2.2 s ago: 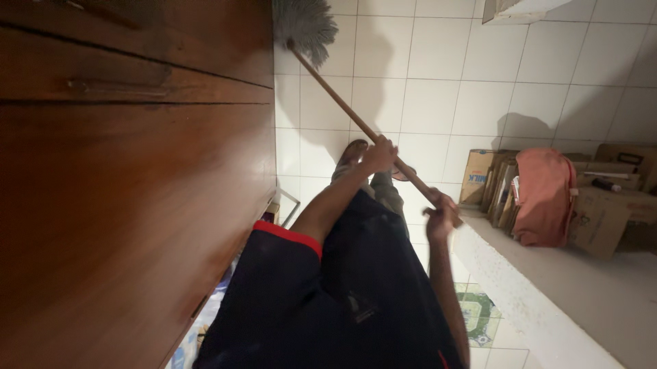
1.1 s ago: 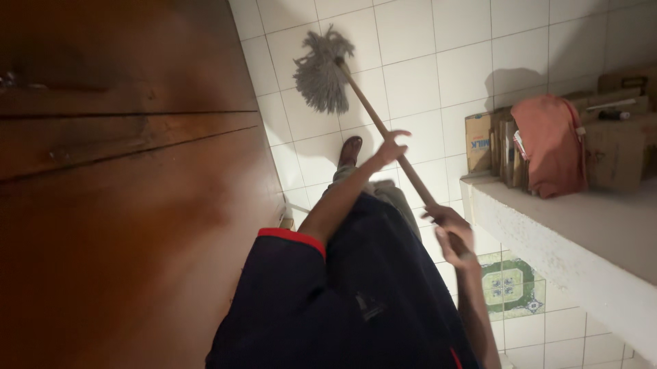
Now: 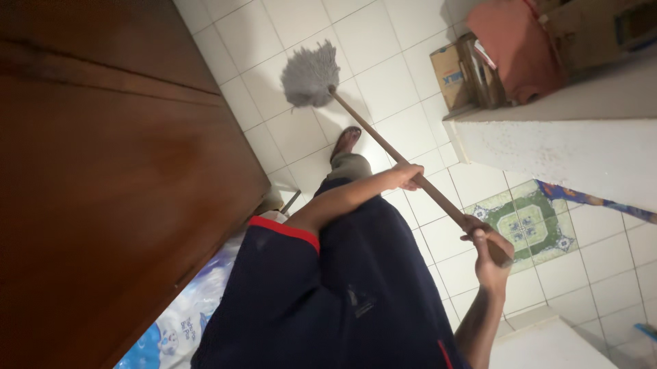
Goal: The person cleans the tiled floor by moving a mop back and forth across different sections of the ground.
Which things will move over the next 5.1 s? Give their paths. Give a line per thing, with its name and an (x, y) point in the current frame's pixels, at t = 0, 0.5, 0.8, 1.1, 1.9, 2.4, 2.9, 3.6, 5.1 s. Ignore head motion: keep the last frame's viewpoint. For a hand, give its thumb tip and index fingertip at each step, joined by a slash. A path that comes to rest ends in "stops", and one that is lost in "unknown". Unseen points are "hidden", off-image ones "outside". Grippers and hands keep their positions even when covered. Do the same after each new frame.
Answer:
gray string mop with wooden handle: (375, 135) (394, 71) (405, 41) (428, 41) (449, 89) (430, 108) (371, 70) (347, 71) (304, 121)
left hand: (423, 171)/(422, 174) (408, 122)/(407, 128) (407, 104)/(392, 92) (414, 130)/(398, 103) (448, 138)/(442, 137) (452, 145)/(451, 144) (407, 113)/(399, 118) (386, 104)/(382, 106) (349, 140)/(354, 141)
right hand: (475, 228)/(467, 231) (405, 183)/(416, 191) (391, 133)/(395, 132) (399, 148)/(404, 151) (485, 196)/(477, 200) (581, 222)/(550, 233) (481, 176)/(465, 175) (423, 148)/(425, 155) (381, 162)/(370, 165)

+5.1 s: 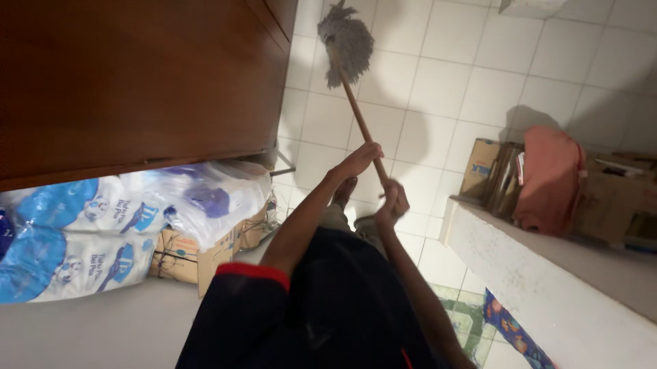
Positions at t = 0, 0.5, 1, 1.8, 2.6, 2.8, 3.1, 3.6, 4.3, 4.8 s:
gray string mop with wooden handle: (355, 109) (335, 79) (364, 160) (345, 144) (332, 171) (334, 207) (338, 266) (367, 308) (378, 200) (398, 183)
left hand: (378, 152)/(381, 156) (344, 162)/(347, 164) (393, 184)/(384, 189) (372, 164)/(368, 164) (369, 202)/(363, 197) (371, 229)/(365, 224) (372, 272)/(367, 261) (386, 296)/(386, 289) (379, 223)/(372, 202) (397, 239)/(394, 242)
right hand: (395, 187)/(384, 183) (373, 155)/(370, 153) (424, 281)/(419, 285) (410, 248)/(397, 251) (405, 263)/(397, 271) (412, 300)/(404, 310) outside outside (353, 304)/(363, 312) (374, 286)/(378, 288)

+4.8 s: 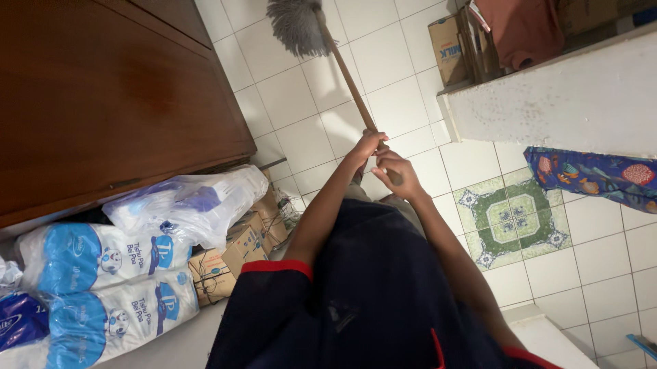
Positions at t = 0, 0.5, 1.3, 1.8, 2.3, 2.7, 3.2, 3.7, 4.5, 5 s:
gray string mop with wooden handle: (345, 73) (405, 134) (411, 102) (420, 58) (447, 117) (474, 176) (483, 206) (450, 191) (379, 138) (405, 191)
left hand: (386, 134)/(387, 140) (437, 165)/(438, 169) (420, 137)/(420, 141) (421, 120)/(423, 127) (461, 183)/(447, 174) (482, 202)/(467, 180) (486, 214)/(479, 216) (475, 214)/(468, 213) (422, 178)/(415, 178) (435, 213)/(431, 210)
right hand: (372, 171)/(379, 172) (471, 221)/(467, 226) (425, 198)/(433, 208) (415, 149)/(418, 147) (465, 231)/(465, 239) (528, 291)/(517, 306) (595, 320)/(563, 318) (580, 300)/(567, 298) (433, 210)/(428, 207) (488, 304)/(487, 307)

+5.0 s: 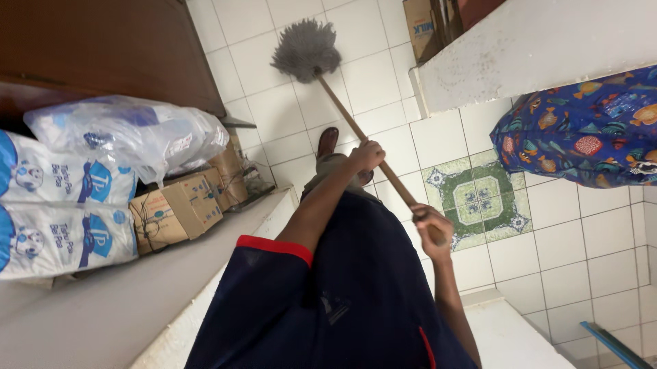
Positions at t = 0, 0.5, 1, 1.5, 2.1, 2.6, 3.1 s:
gray string mop with wooden handle: (350, 121) (368, 153) (296, 137) (232, 112) (280, 161) (279, 150) (271, 148)
left hand: (384, 155)/(382, 155) (413, 162)/(405, 174) (338, 154)/(334, 162) (275, 138)/(280, 141) (345, 173)/(342, 173) (326, 158)/(326, 152) (322, 141)/(322, 147)
right hand: (418, 220)/(419, 226) (528, 206)/(518, 209) (387, 201)/(378, 196) (272, 150)/(268, 148) (356, 217)/(355, 221) (346, 204)/(348, 212) (336, 183)/(352, 196)

